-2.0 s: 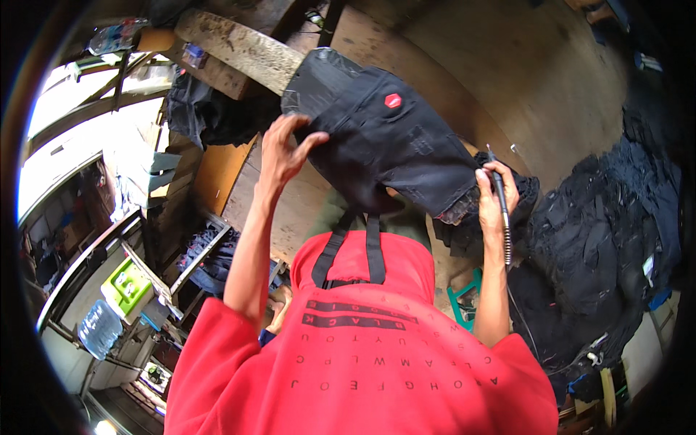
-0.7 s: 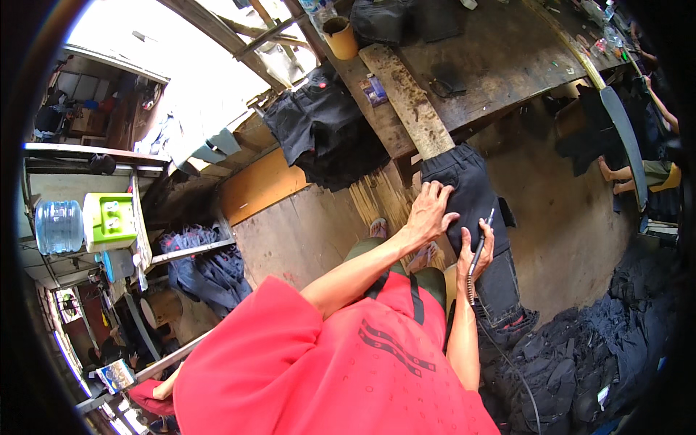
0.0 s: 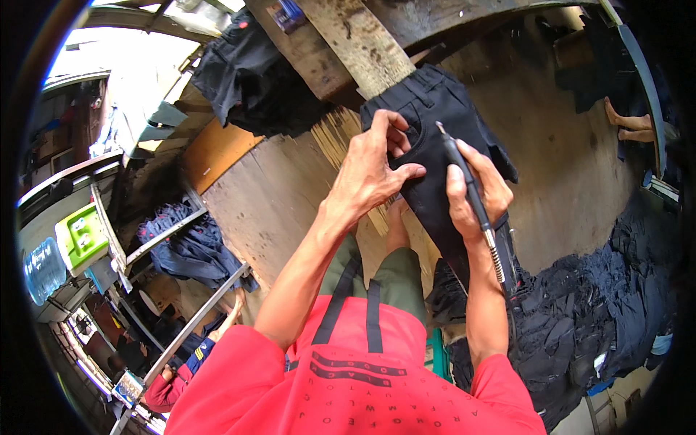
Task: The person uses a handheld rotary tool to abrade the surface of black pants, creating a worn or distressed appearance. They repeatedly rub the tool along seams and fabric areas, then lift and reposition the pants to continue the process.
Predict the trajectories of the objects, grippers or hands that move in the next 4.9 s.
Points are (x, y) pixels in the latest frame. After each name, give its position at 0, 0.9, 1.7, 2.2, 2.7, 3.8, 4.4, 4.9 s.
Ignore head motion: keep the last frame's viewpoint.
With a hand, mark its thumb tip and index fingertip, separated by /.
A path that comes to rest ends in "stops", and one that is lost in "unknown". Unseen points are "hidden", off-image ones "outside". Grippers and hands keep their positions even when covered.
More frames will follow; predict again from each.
black short pants: (440, 152) (431, 140) (436, 136) (439, 135) (441, 133) (438, 133) (436, 130) (439, 144)
black handheld rotary tool with flexible shaft: (467, 183) (433, 196) (437, 193) (439, 189) (443, 186) (451, 179) (452, 173) (481, 166)
left hand: (426, 171)/(402, 128) (406, 174)/(403, 127) (416, 175)/(402, 125) (417, 177)/(397, 121) (417, 177)/(393, 122) (418, 177)/(390, 122) (416, 172)/(391, 126) (403, 171)/(372, 119)
right hand: (457, 167)/(461, 147) (430, 188)/(426, 168) (439, 189)/(435, 162) (437, 184)/(436, 162) (445, 182)/(443, 158) (445, 178)/(446, 151) (449, 171)/(452, 146) (484, 165)/(486, 135)

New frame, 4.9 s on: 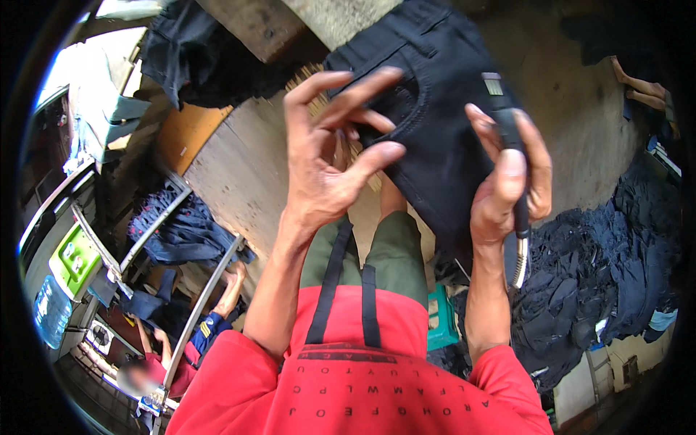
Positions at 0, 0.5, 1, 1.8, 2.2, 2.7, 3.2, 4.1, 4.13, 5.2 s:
black short pants: (446, 114) (470, 146) (482, 154) (446, 110) (454, 116) (457, 117) (438, 93) (427, 95) stops
black handheld rotary tool with flexible shaft: (511, 152) (512, 242) (488, 246) (461, 246) (468, 258) (487, 258) (517, 194) (417, 191) stops
left hand: (393, 153)/(338, 81) (427, 109)/(325, 28) (469, 129)/(464, 117) (380, 114)/(368, 55) (387, 98)/(361, 67) (415, 82)/(364, 23) (431, 183)/(432, 130) (390, 101)/(386, 76) (390, 99)/(385, 75) (388, 92)/(383, 67)
right hand: (518, 154)/(518, 104) (498, 210)/(531, 208) (480, 215)/(520, 221) (451, 214)/(495, 218) (456, 222)/(502, 233) (480, 216)/(525, 218) (526, 164)/(514, 138) (403, 168)/(399, 147) (403, 168)/(398, 146) (411, 172)/(407, 149)

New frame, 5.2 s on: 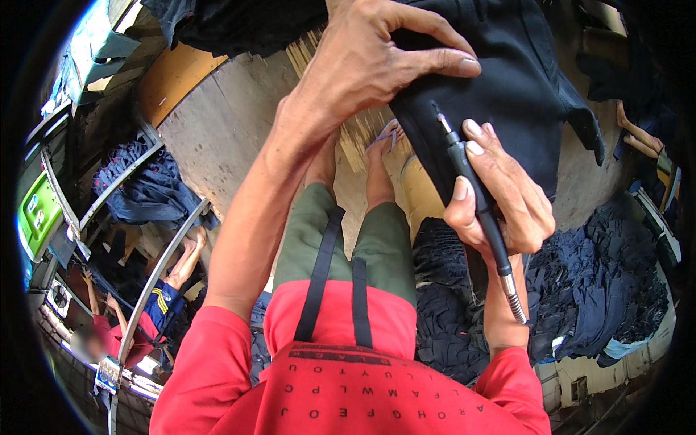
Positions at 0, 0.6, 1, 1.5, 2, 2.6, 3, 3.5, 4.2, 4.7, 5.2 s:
black short pants: (500, 92) (500, 94) (501, 95) (501, 98) (497, 99) (498, 101) (498, 103) (501, 114) (494, 114) stops
black handheld rotary tool with flexible shaft: (474, 187) (480, 185) (482, 189) (484, 197) (489, 192) (489, 200) (491, 205) (499, 245) (491, 238) (495, 232) (500, 239)
right hand: (467, 166)/(475, 140) (484, 168)/(485, 133) (483, 172)/(486, 138) (484, 185)/(488, 151) (491, 178)/(495, 143) (492, 188)/(494, 154) (492, 194)/(496, 162) (495, 230)/(504, 206) (485, 219)/(492, 201) (490, 214)/(498, 194) (497, 221)/(503, 201)

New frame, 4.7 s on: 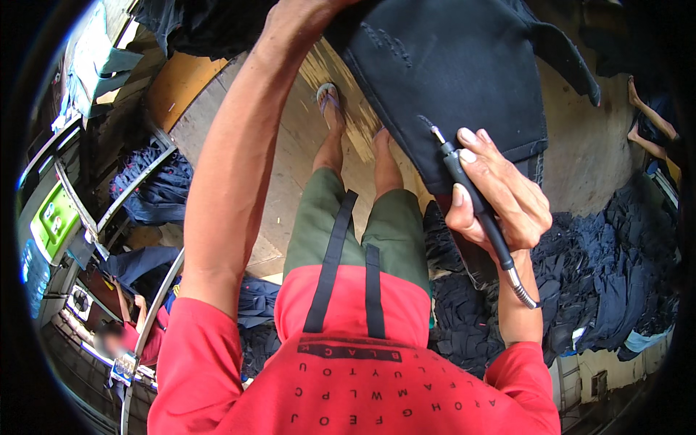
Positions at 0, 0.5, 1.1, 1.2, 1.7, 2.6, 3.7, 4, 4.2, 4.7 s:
black short pants: (451, 60) (455, 64) (454, 63) (453, 65) (454, 64) (457, 67) (434, 41) (444, 72) (442, 75) (446, 80)
black handheld rotary tool with flexible shaft: (471, 196) (479, 204) (479, 183) (477, 181) (475, 194) (470, 209) (514, 232) (473, 245) (467, 247) (462, 245)
left hand: outside outside outside outside outside outside (432, 188)/(418, 171) (421, 181)/(403, 180) stops
right hand: (464, 176)/(467, 151) (475, 185)/(478, 159) (477, 168)/(482, 134) (475, 164)/(481, 131) (469, 177)/(475, 146) (465, 190)/(469, 163) (509, 213)/(524, 190) (470, 231)/(476, 212) (462, 231)/(467, 214) (461, 230)/(464, 210)

